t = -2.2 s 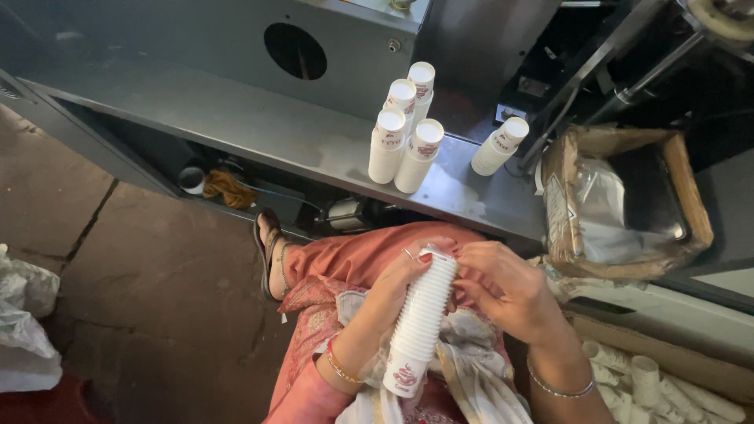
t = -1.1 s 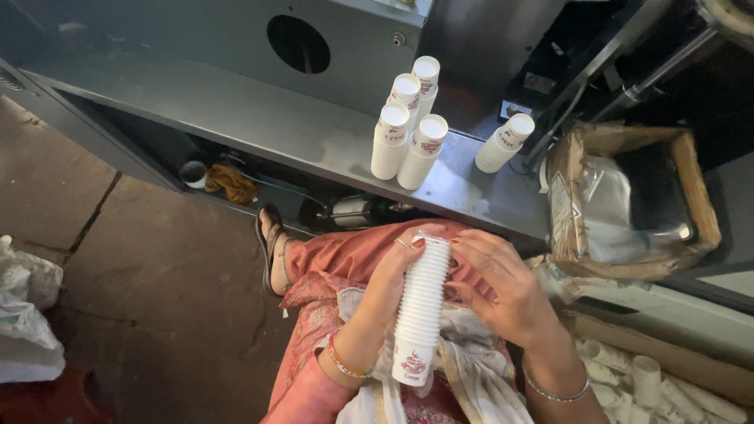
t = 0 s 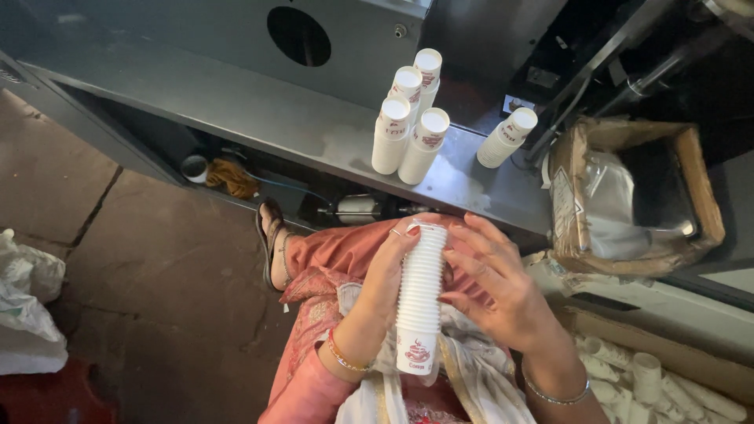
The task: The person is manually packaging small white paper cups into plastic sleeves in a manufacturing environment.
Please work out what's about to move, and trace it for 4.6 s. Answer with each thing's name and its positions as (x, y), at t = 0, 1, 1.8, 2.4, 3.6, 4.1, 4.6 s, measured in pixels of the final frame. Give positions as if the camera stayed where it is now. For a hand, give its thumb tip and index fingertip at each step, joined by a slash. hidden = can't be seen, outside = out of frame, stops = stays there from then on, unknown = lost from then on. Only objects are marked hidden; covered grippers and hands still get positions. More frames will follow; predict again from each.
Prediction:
sleeved stack of paper cups: (421, 298) (417, 288) (448, 242) hidden hidden hidden hidden
stack of white paper cups: (429, 78) (429, 78) (429, 78) (429, 78) (453, 166) (460, 168) (460, 168)
clear plastic sleeve: hidden hidden hidden hidden hidden (601, 189) (564, 221)
left hand: (414, 232)/(435, 219) (406, 224)/(426, 210) (417, 203)/(428, 182) (370, 163)/(371, 153) (382, 182)/(384, 171) (406, 218)/(409, 208) (438, 229)/(441, 229)
right hand: (443, 301)/(446, 252) (441, 306)/(437, 265) (477, 285)/(451, 257) (472, 150)/(467, 136) (479, 170)/(483, 146) (590, 213)/(586, 208) (579, 233)/(578, 228)

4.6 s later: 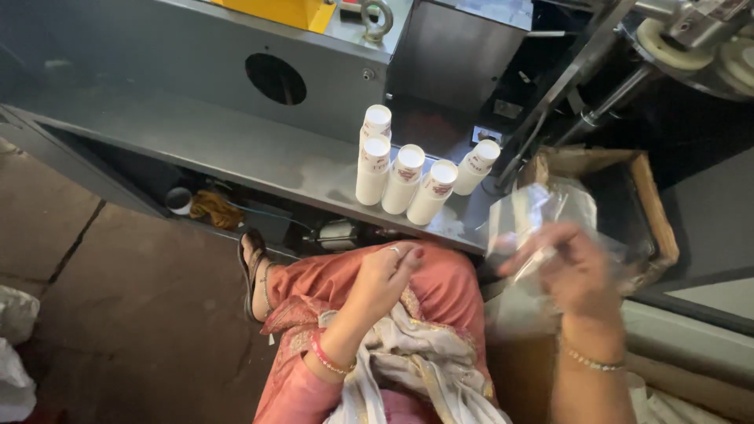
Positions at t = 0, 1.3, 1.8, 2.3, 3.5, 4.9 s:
stack of white paper cups: (432, 193) (432, 193) (438, 195) (437, 328) hidden hidden
clear plastic sleeve: (528, 241) (456, 304) (452, 201) (436, 312) hidden hidden
left hand: (414, 252)/(418, 251) (451, 290)/(447, 287) (414, 195)/(415, 195) (432, 234)/(437, 231) (454, 295)/(455, 280) (438, 321)/(448, 319)
right hand: (541, 252)/(540, 248) (446, 251)/(446, 254) (453, 169)/(446, 169) (452, 259)/(445, 257) (587, 220)/(589, 215) (471, 309)/(466, 300)

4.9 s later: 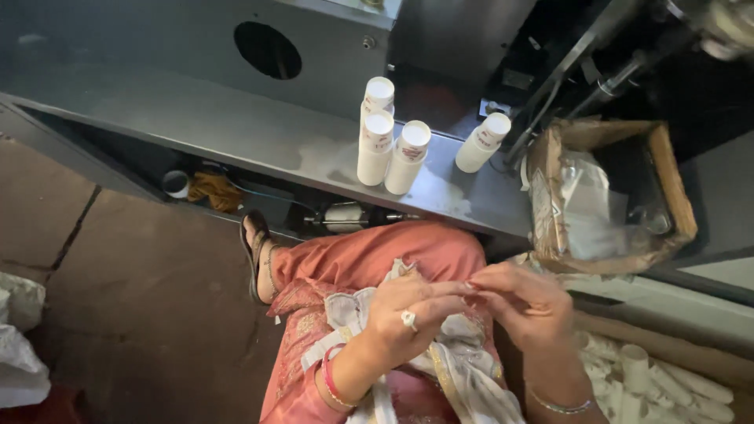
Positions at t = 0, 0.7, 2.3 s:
left hand: (449, 306)/(461, 304) (448, 339)/(448, 333) (448, 334)/(447, 334)
right hand: (484, 293)/(479, 283) (483, 308)/(478, 297) (476, 305)/(471, 296)

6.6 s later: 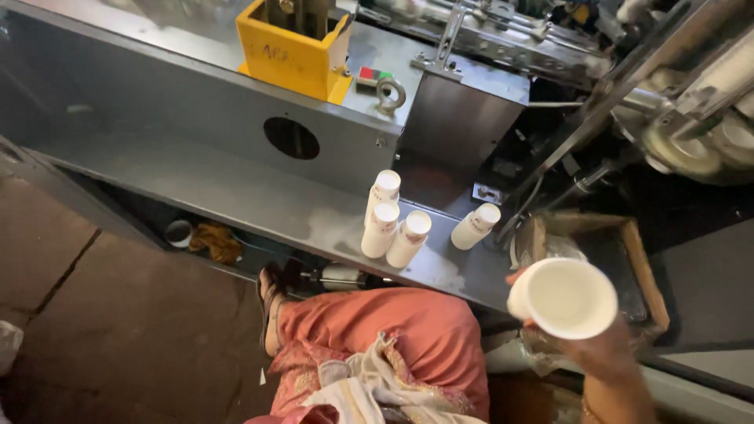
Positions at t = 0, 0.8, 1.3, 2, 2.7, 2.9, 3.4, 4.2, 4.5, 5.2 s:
stack of white paper cups: (408, 240) (408, 240) (408, 240) (408, 240) (415, 238) (422, 222) (424, 211) stops
stack of white paper cups: (475, 226) (475, 226) (475, 226) (475, 226) (456, 270) (451, 283) (437, 304) (438, 293) (437, 287) (413, 249)
tall stack of white paper cups: (561, 298) (459, 304) (442, 262) (436, 260) (437, 257) (445, 237) (450, 229) stops
short stack of white paper cups: hidden hidden hidden hidden (499, 244) (489, 272) (490, 279) (491, 289) (528, 269) hidden
right hand: (518, 329)/(521, 291) (502, 316)/(490, 280) (434, 289)/(440, 271) (445, 279)/(450, 243) (478, 259)/(487, 236) (453, 297)/(460, 271) (440, 319)/(437, 291) (452, 315)/(453, 274) (491, 287)/(502, 244) (405, 267)/(420, 241)

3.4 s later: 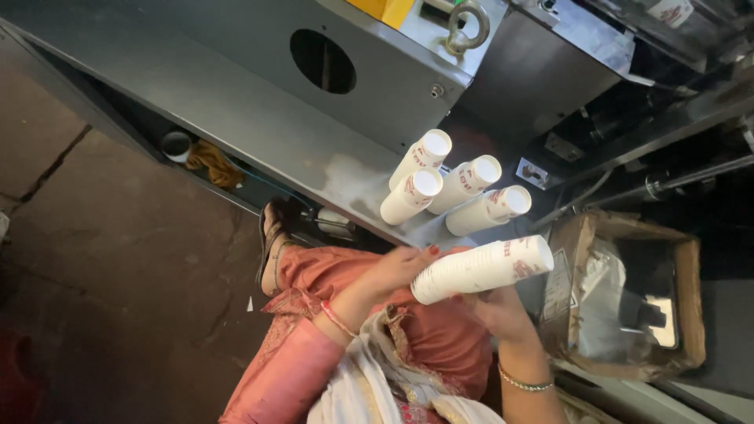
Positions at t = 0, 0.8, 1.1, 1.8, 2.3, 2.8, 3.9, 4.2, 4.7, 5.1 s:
stack of white paper cups: (457, 276) (469, 271) (467, 262) (442, 211) (439, 207) (448, 203) (441, 206) stops
short stack of white paper cups: (521, 258) (530, 275) (599, 269) hidden hidden hidden hidden hidden (529, 184) (529, 184)
left hand: (438, 253)/(437, 258) (468, 297)/(461, 251) (465, 289)/(459, 245) (395, 203)/(387, 205) (416, 175)/(408, 200) (426, 217)/(418, 237) (482, 387)/(483, 369) (514, 422)/(523, 406) (496, 318)/(517, 308) (492, 360)/(532, 355)
right hand: (456, 291)/(457, 260) (482, 297)/(490, 252) (550, 285)/(572, 235) (429, 230)/(450, 203) (458, 225)/(469, 183) (449, 217)/(459, 181) (504, 197)/(521, 178) (525, 237)/(543, 221) (523, 342)/(515, 322) (537, 347)/(536, 338)

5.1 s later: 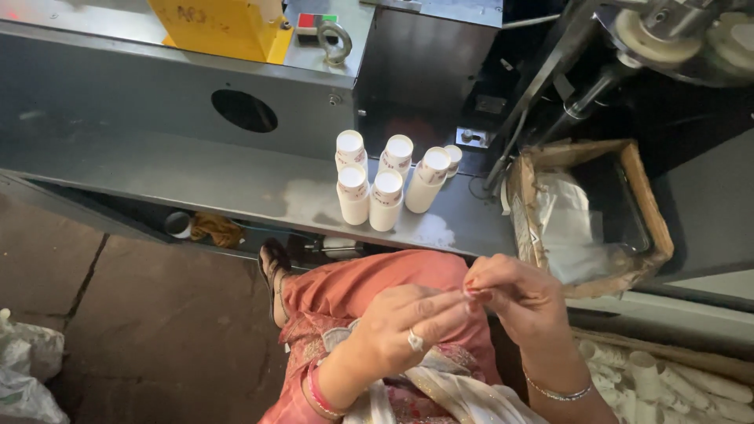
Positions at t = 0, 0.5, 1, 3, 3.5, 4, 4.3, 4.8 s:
right hand: (479, 296)/(477, 289) (482, 294)/(475, 293) (478, 291)/(470, 286) (418, 266)/(411, 256) (419, 262)/(412, 254) (421, 264)/(416, 257) (463, 303)/(446, 292) (462, 303)/(456, 303)

